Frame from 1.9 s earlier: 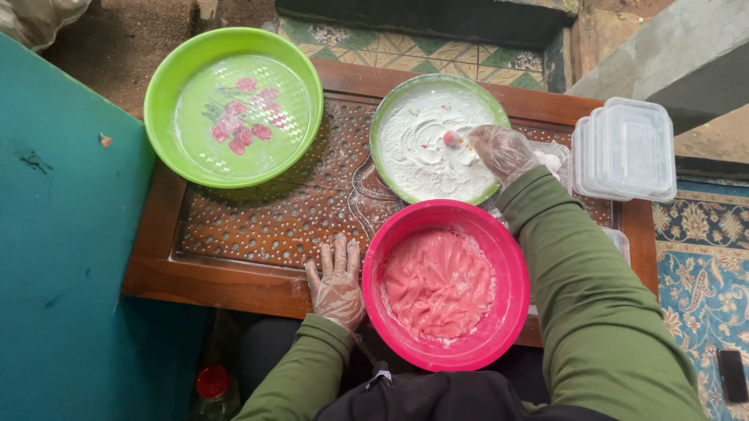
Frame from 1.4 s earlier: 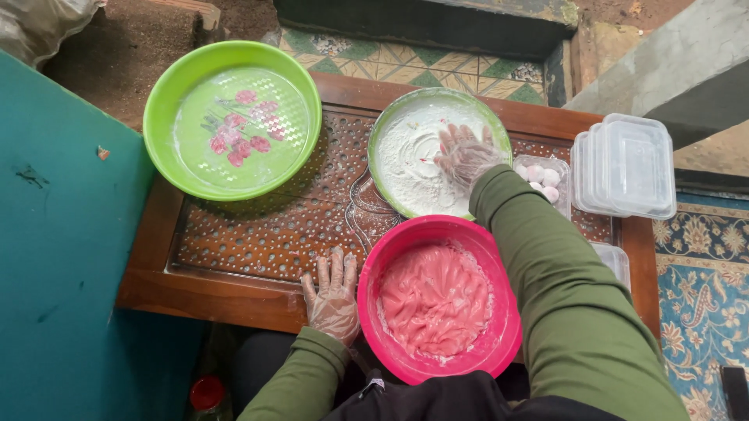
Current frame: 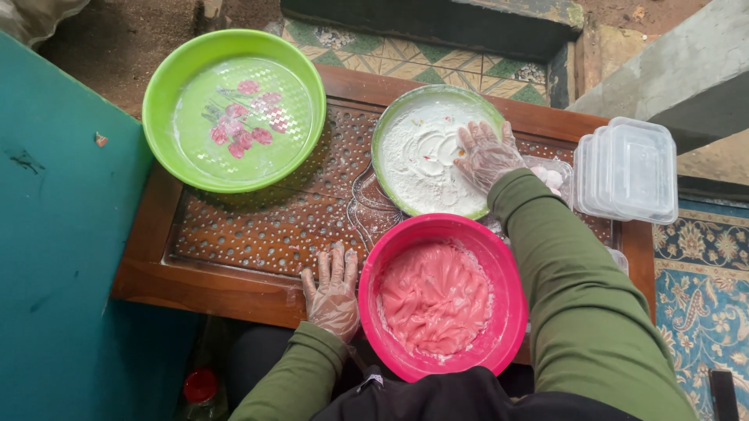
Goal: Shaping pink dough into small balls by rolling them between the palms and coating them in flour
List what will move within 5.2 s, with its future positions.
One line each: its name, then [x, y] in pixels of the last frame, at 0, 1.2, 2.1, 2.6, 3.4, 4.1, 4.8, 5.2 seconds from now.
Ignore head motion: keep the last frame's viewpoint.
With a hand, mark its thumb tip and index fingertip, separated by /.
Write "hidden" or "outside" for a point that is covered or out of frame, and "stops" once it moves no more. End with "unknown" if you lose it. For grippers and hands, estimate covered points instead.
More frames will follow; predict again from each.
left hand: [350, 291]/[353, 255] [353, 289]/[353, 254] [353, 290]/[351, 256] [353, 290]/[351, 255] [352, 287]/[352, 253] [404, 345]/[400, 297] [430, 376]/[424, 353] [427, 370]/[420, 351]
right hand: [453, 163]/[460, 134] [448, 173]/[444, 155] [539, 197]/[542, 187] [531, 214]/[533, 204] [524, 221]/[521, 214] [429, 304]/[436, 306] [426, 296]/[430, 298] [442, 304]/[442, 298]

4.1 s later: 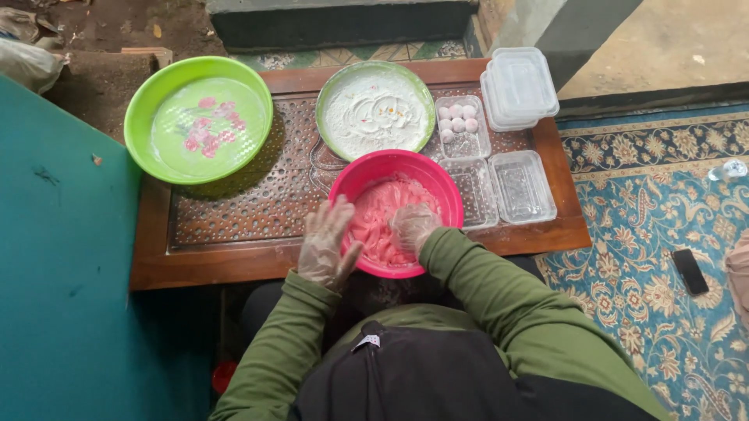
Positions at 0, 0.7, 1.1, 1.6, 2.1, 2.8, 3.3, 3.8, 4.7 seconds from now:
left hand: [363, 243]/[353, 208] [399, 277]/[391, 263] [395, 273]/[388, 263] [389, 274]/[383, 268] [388, 272]/[383, 268] [395, 269]/[388, 272] [397, 264]/[386, 273] [400, 262]/[384, 279] [410, 229]/[404, 198]
right hand: [388, 226]/[395, 229] [387, 224]/[391, 227] [398, 224]/[400, 223] [387, 234]/[388, 223] [402, 228]/[407, 231] [389, 228]/[409, 219] [427, 220]/[431, 213] [412, 220]/[405, 206] [418, 217]/[417, 188]

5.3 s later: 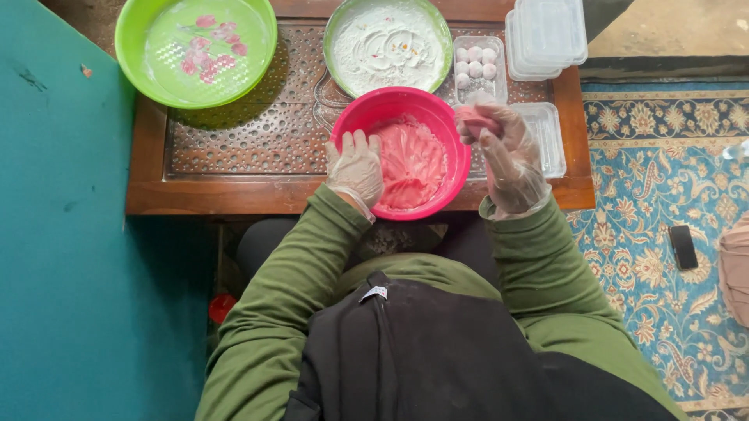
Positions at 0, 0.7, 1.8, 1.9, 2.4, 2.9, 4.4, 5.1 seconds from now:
piece of pink dough: [477, 125] [403, 169] [412, 203] [409, 204] [408, 231] [413, 234] [403, 241] [404, 243]
left hand: [370, 164]/[372, 137] [413, 167]/[415, 168] [420, 213]/[419, 197] [415, 210]/[410, 202] [414, 231]/[418, 229] [403, 242]/[409, 242] [411, 241]/[411, 246] [403, 247]/[403, 246]
right hand: [481, 135]/[485, 106] [409, 189]/[401, 149] [406, 201]/[409, 205] [411, 207]/[412, 192] [404, 242]/[401, 216] [431, 222]/[423, 221] [411, 244]/[413, 238] [405, 255]/[394, 221]

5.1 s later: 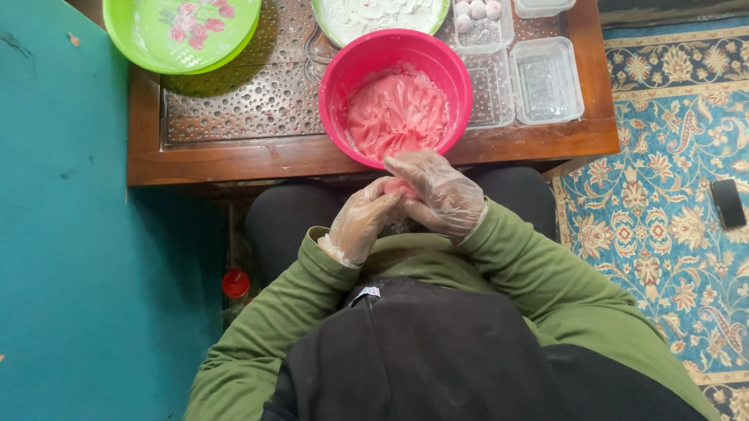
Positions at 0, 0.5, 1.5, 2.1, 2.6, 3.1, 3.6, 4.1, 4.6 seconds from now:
piece of pink dough: [399, 188] [399, 191] [402, 194] [414, 186] [395, 189] [403, 198] [417, 179] [404, 192] [402, 190]
left hand: [398, 193]/[399, 193] [403, 188]/[409, 194] [401, 181]/[408, 185] [396, 182]/[401, 186] [404, 188]/[409, 179] [402, 183]/[413, 187] [382, 178]/[398, 186] [398, 190]/[409, 189] [405, 194]/[415, 193]
right hand: [400, 200]/[385, 161] [401, 198]/[404, 191] [396, 206]/[390, 184] [424, 192]/[422, 181] [398, 201]/[380, 172] [398, 208]/[393, 187] [433, 184]/[429, 174] [401, 213]/[387, 170] [400, 208]/[395, 187]

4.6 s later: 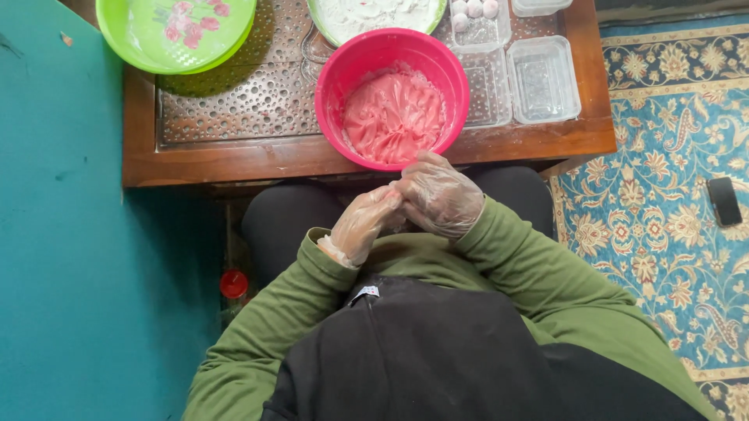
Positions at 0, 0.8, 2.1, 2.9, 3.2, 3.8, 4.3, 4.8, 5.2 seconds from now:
piece of pink dough: [398, 191] hidden [401, 190] [404, 192] [419, 180] [424, 168] [428, 158] [417, 175] [380, 203]
left hand: [402, 194]/[412, 193] [387, 177]/[406, 180] [388, 182]/[412, 180] [397, 188]/[412, 187] [388, 188]/[406, 183] [395, 181]/[412, 181] [344, 168]/[402, 159] [350, 161]/[383, 149] [369, 154]/[386, 138]
right hand: [396, 209]/[391, 188] [388, 205]/[379, 179] [406, 197]/[398, 171] [417, 196]/[416, 194] [430, 183]/[425, 165] [396, 212]/[383, 173] [433, 150]/[426, 150] [419, 178]/[412, 166] [383, 213]/[374, 178]

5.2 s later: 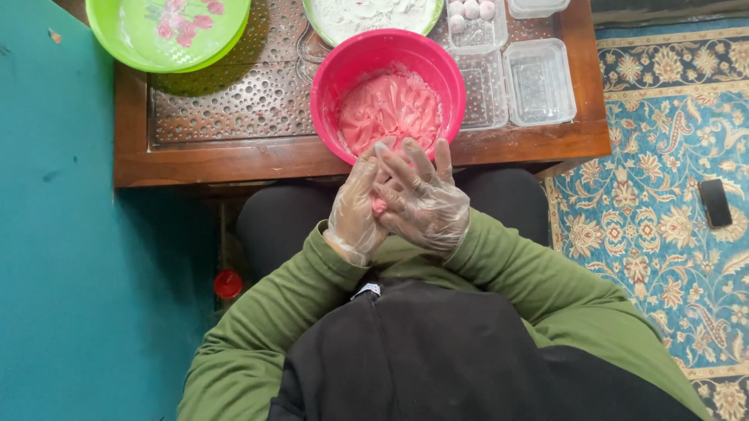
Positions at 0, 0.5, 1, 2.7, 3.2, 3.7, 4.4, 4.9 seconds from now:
piece of pink dough: [379, 205] [386, 208] hidden [404, 200] [404, 201] [404, 203] hidden hidden
left hand: [369, 155]/[386, 139] [375, 144]/[393, 119] [398, 150]/[391, 123] [389, 170]/[403, 137] [373, 158]/[384, 108] [404, 154]/[414, 112] [374, 173]/[397, 121] [384, 166]/[380, 125]
right hand: [382, 214]/[373, 179] [371, 226]/[360, 165] [362, 236]/[338, 168] [411, 183]/[395, 107] [372, 223]/[360, 158] [427, 167]/[400, 120] [390, 189]/[382, 130] [379, 220]/[368, 153]

